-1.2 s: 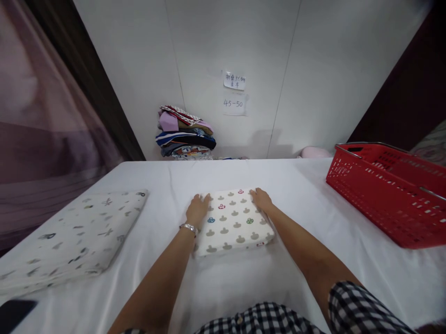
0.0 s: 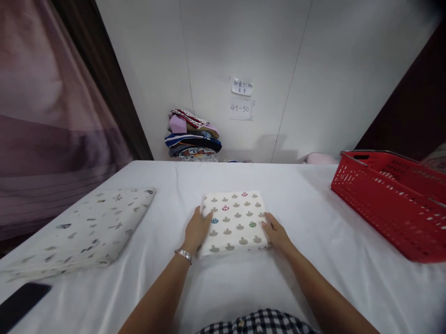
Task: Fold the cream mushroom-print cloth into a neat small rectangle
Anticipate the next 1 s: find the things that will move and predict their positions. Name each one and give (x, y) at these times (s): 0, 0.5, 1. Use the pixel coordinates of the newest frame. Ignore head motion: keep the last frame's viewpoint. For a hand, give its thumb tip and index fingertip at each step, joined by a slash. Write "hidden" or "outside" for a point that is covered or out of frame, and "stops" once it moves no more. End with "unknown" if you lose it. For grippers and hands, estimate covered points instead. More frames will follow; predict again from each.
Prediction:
left hand: (211, 211)/(200, 206) (209, 215)/(196, 211) (213, 201)/(217, 205)
right hand: (262, 222)/(263, 213) (266, 218)/(271, 206) (255, 201)/(250, 202)

